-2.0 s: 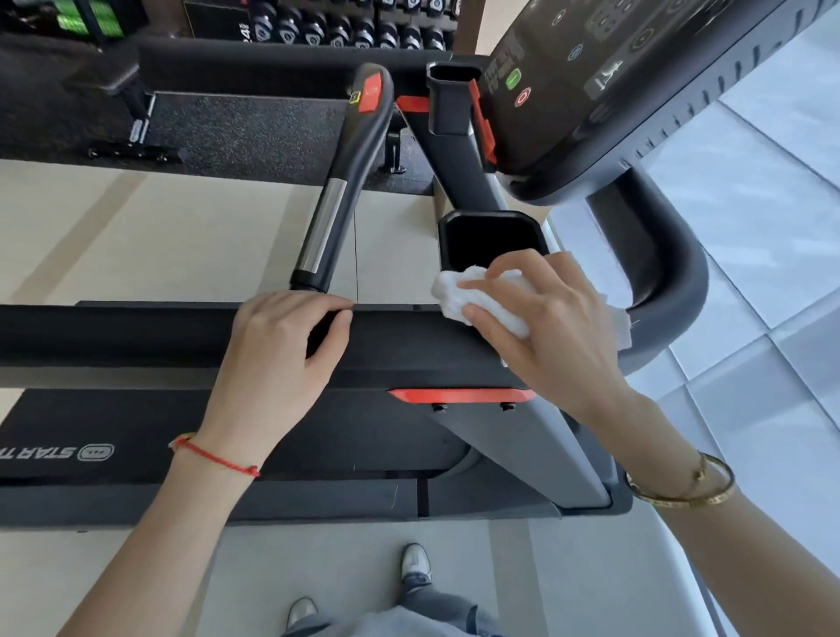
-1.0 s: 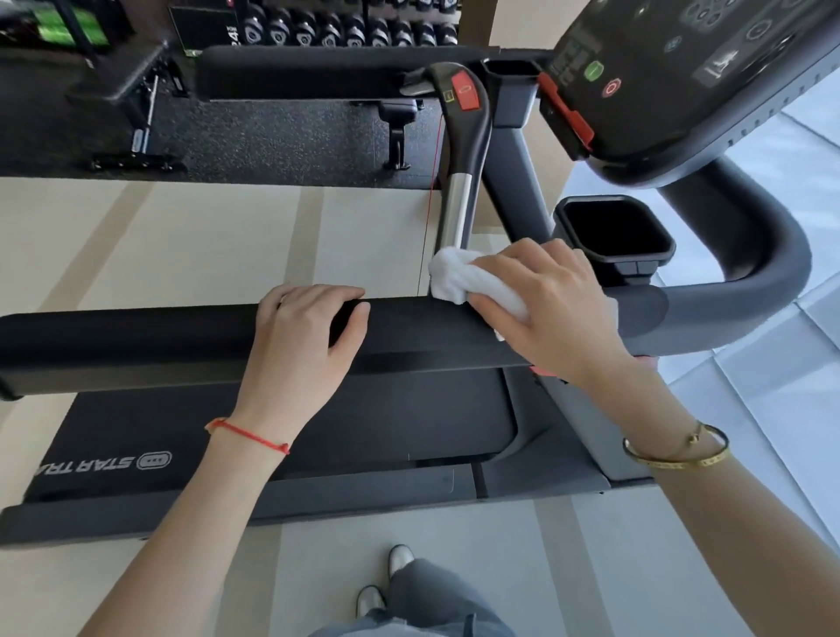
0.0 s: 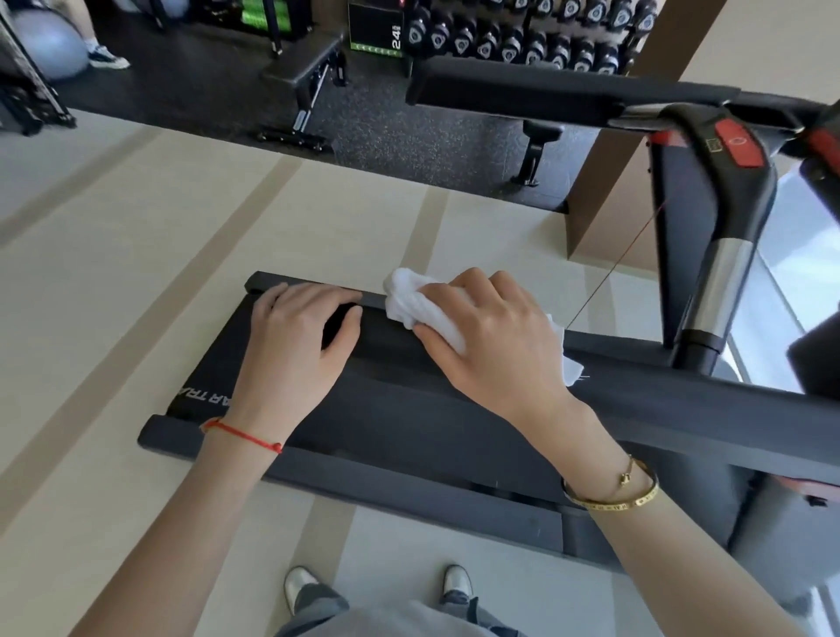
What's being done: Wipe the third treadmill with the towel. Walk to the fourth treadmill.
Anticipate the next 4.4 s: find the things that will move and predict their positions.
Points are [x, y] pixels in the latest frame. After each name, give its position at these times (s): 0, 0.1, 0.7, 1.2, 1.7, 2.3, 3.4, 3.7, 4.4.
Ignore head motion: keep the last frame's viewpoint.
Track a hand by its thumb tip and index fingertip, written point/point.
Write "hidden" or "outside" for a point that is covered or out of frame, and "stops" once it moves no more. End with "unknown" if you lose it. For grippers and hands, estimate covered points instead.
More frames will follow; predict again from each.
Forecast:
white towel: [453, 319] [406, 310] [119, 375] outside outside outside [94, 41] [170, 44] [295, 24]
left hand: [349, 311]/[353, 303] [308, 305]/[312, 296] [5, 394]/[23, 376] outside outside outside [31, 21]/[43, 25] [128, 19]/[138, 23] [290, 7]/[297, 12]
right hand: [429, 311]/[436, 302] [383, 303]/[393, 293] [115, 386]/[112, 351] outside outside outside [89, 42]/[102, 38] [164, 45]/[177, 43] [289, 23]/[300, 25]

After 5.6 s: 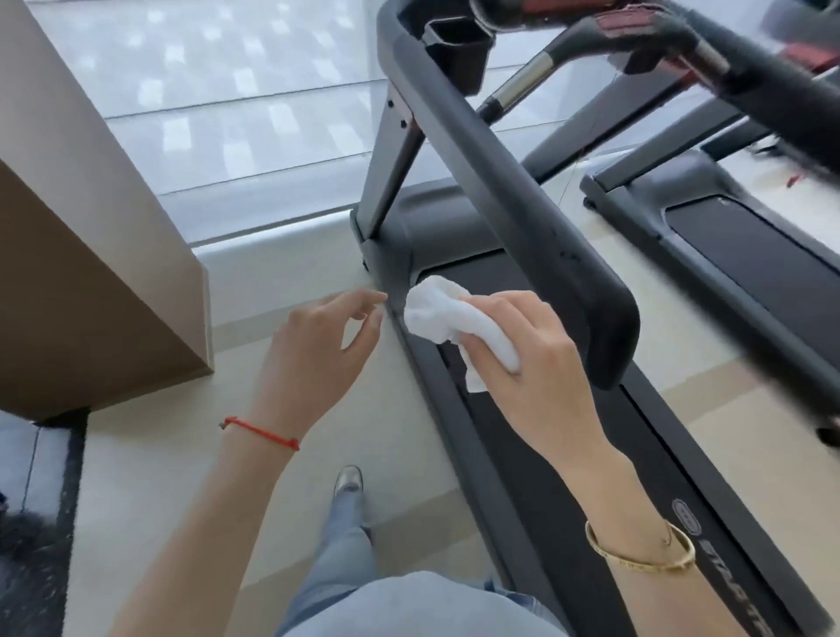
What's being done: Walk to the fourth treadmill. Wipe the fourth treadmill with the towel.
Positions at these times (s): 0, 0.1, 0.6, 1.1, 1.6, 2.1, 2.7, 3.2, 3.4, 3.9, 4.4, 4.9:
white towel: [462, 326] [469, 291] [594, 172] [566, 222] [583, 264] [526, 186] [485, 140] [474, 130] [481, 135] [523, 182] [605, 271] [624, 320]
left hand: [373, 311]/[384, 299] [392, 271]/[405, 263] [488, 151]/[506, 142] [523, 168]/[539, 169] [521, 172]/[529, 181] [495, 113]/[505, 119] [459, 77]/[453, 105] [460, 73]/[446, 104] [461, 75]/[450, 107] [500, 121]/[499, 137] [562, 198]/[554, 212] [576, 214]/[539, 228]
right hand: [469, 331]/[465, 310] [476, 297]/[475, 277] [602, 172]/[605, 170] [554, 199]/[571, 210] [583, 244]/[599, 251] [518, 156]/[533, 177] [487, 118]/[496, 133] [478, 106]/[486, 127] [485, 113]/[499, 129] [528, 160]/[542, 174] [615, 253]/[625, 269] [650, 296]/[626, 307]

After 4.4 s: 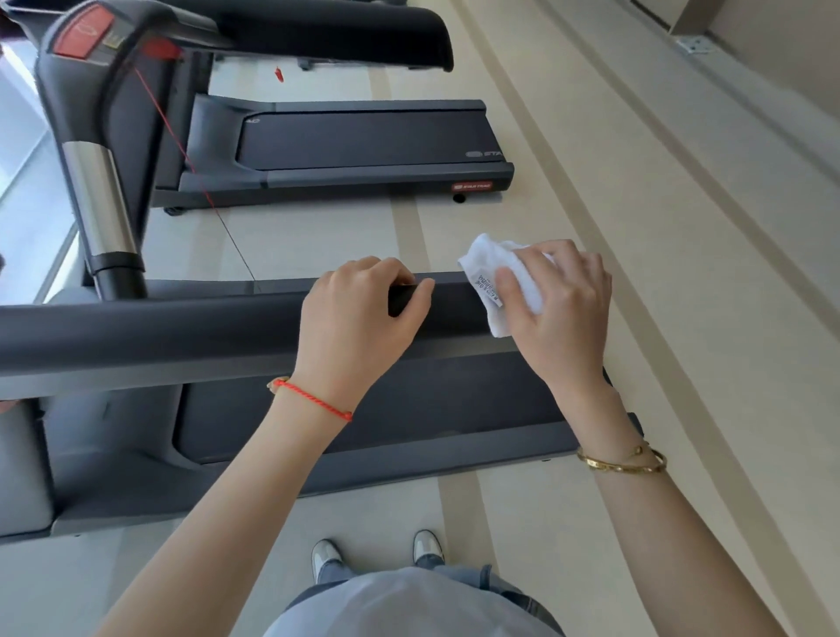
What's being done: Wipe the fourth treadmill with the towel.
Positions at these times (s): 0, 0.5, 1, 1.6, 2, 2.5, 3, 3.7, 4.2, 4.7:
white towel: [512, 282] [554, 295] [548, 287] [523, 283] [499, 294] [518, 287] [550, 288] [537, 287] [503, 284] [516, 278]
left hand: [423, 273]/[412, 288] [437, 270]/[409, 312] [429, 264]/[404, 310] [429, 266]/[403, 309] [426, 265]/[401, 315] [428, 264]/[403, 315] [427, 264]/[404, 318] [427, 261]/[420, 315] stops
right hand: [509, 265]/[512, 264] [550, 263]/[536, 284] [539, 256]/[534, 274] [503, 258]/[524, 284] [491, 266]/[492, 272] [517, 265]/[517, 264] [548, 260]/[541, 263] [541, 267]/[537, 270] [498, 261]/[513, 278] [516, 257]/[521, 270]

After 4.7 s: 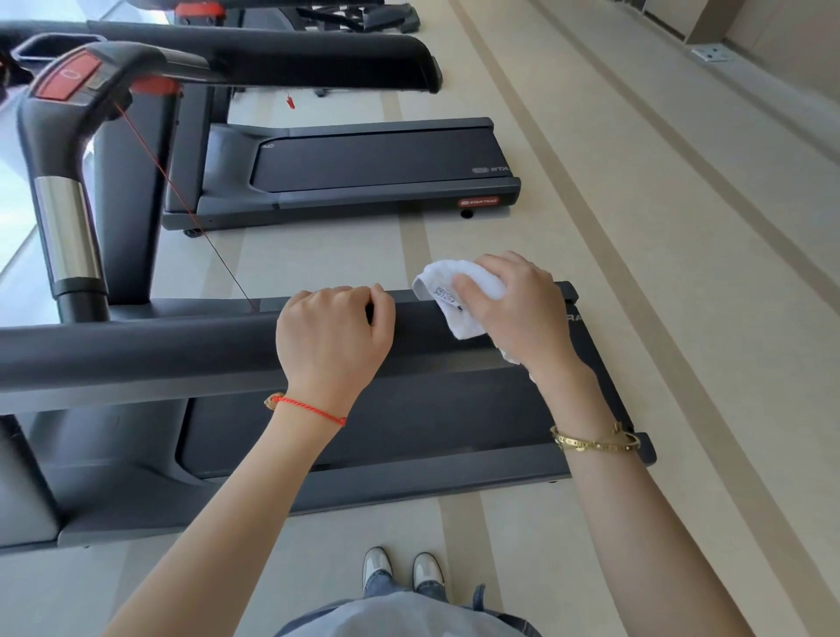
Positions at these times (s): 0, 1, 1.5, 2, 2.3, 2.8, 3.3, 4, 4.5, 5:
white towel: [465, 297] [502, 317] [436, 312] [272, 320] [139, 330] [55, 339] [92, 334] [52, 343] [107, 334] outside
left hand: [363, 285]/[354, 337] [364, 284]/[358, 336] [308, 288]/[315, 319] [113, 312]/[128, 317] outside outside outside outside outside outside
right hand: [462, 275]/[471, 288] [503, 292]/[500, 297] [416, 289]/[430, 288] [220, 300]/[254, 300] [77, 306]/[132, 306] [1, 310]/[43, 302] [52, 295]/[94, 303] [6, 310]/[51, 309] [64, 321]/[105, 307] outside

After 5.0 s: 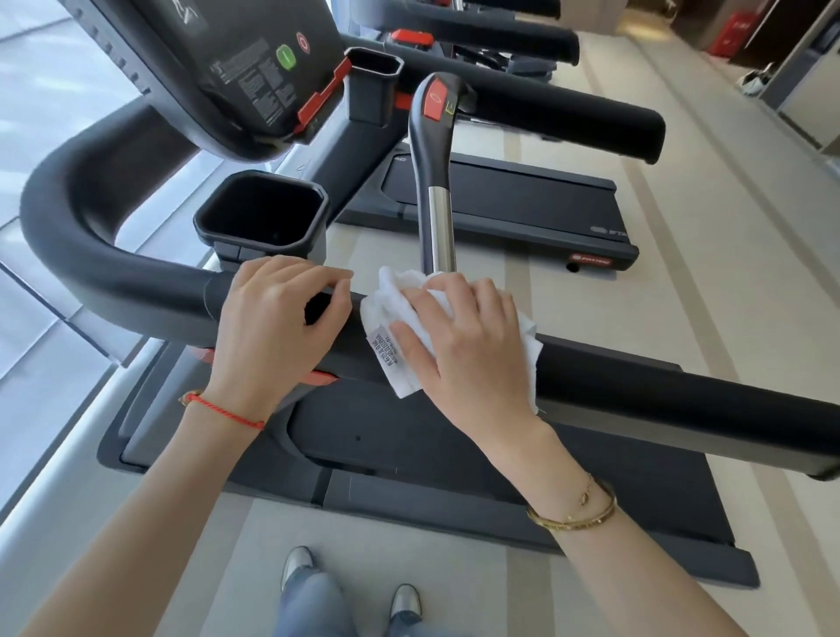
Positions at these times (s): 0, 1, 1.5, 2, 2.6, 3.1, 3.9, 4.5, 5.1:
white towel: [430, 332] [317, 225] [284, 186] [274, 185] [293, 193] [327, 225] [270, 187] [302, 199] [299, 179]
left hand: [340, 278]/[345, 281] [225, 198]/[223, 179] [228, 187]/[231, 197] [230, 193]/[232, 194] [231, 195]/[231, 190] [230, 189]/[230, 181] [228, 190]/[226, 199] stops
right hand: [402, 314]/[416, 293] [307, 208]/[333, 219] [258, 182]/[279, 173] [255, 182]/[274, 171] [277, 183]/[298, 172] [306, 208]/[332, 204] [255, 182]/[267, 164] [287, 189]/[310, 190] [297, 181]/[314, 154]

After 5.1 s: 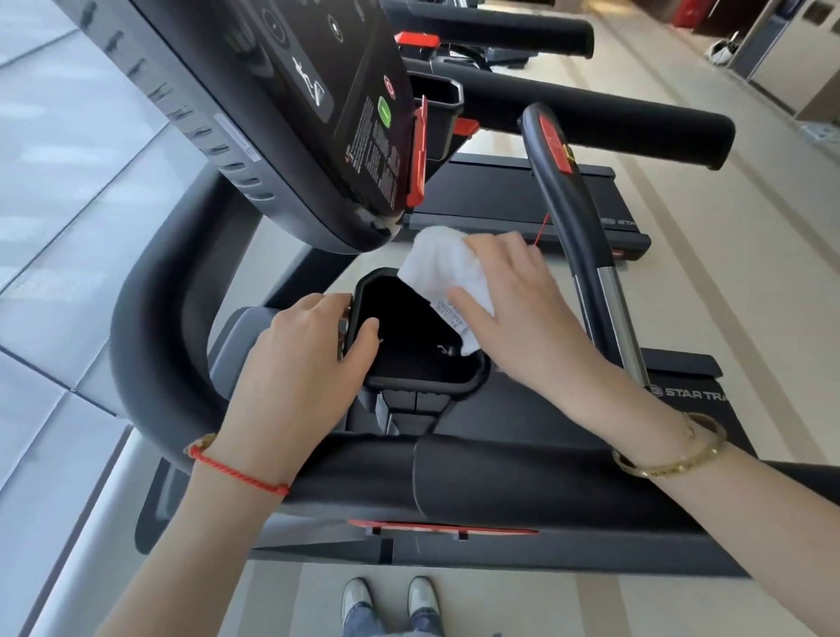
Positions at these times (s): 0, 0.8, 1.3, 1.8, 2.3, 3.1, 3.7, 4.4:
white towel: [449, 280] [400, 338] [395, 352] [400, 353] [396, 360] [445, 287] [441, 293] [483, 338]
left hand: [373, 317]/[352, 312] [351, 310]/[358, 281] [364, 299]/[367, 280] [363, 301]/[364, 283] [360, 296]/[363, 282] [372, 313]/[360, 284] [365, 313]/[355, 311] [368, 314]/[360, 309]
right hand: [452, 286]/[461, 246] [401, 362]/[406, 364] [400, 366]/[407, 373] [398, 352]/[426, 356] [397, 364]/[418, 378] [450, 304]/[437, 253] [428, 286]/[422, 263] [457, 319]/[473, 291]

